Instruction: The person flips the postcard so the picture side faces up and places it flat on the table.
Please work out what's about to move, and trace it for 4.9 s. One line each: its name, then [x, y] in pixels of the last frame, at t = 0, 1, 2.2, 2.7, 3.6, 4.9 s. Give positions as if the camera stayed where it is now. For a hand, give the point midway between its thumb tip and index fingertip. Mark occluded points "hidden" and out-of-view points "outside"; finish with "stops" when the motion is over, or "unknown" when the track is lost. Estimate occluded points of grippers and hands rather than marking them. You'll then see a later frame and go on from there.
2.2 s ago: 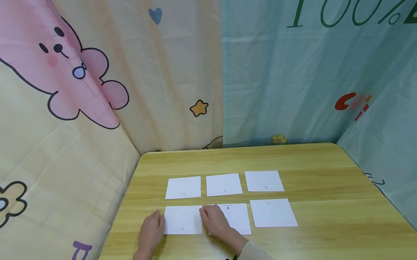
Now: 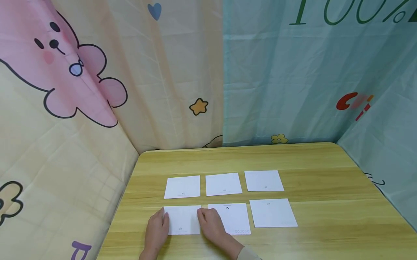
postcard with blue front and white Chinese characters: [181, 220] [181, 219] [181, 219] [183, 219] [181, 212] [180, 209]
right hand: [198, 218] [198, 218] [200, 216] [199, 214] [197, 206] [196, 206]

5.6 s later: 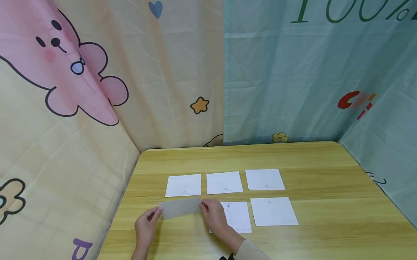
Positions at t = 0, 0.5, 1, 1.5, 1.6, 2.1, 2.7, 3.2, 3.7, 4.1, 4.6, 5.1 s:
postcard with blue front and white Chinese characters: [180, 209] [179, 209] [178, 210] [179, 213] [180, 213] [181, 216] stops
left hand: [158, 210] [157, 210] [155, 210] [156, 213] [156, 214] [157, 219] [160, 220] stops
right hand: [198, 207] [197, 207] [198, 207] [199, 210] [199, 210] [199, 213] [197, 217] [195, 218] [196, 218] stops

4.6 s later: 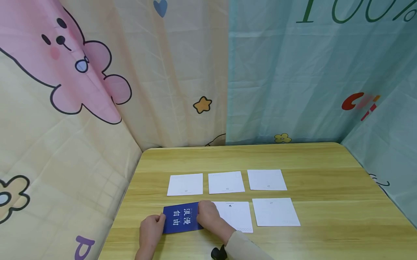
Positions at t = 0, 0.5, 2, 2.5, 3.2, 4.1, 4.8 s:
left hand: [161, 221] [162, 221] [163, 224] [163, 222] [187, 213] [198, 212] [199, 212]
right hand: [199, 217] [200, 218] [199, 216] [198, 218] [208, 214] [232, 210] [248, 210]

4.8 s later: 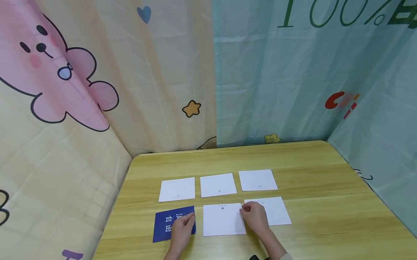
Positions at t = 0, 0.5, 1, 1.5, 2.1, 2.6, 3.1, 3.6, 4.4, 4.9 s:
left hand: [192, 217] [193, 216] [196, 216] [198, 216] [200, 216] stops

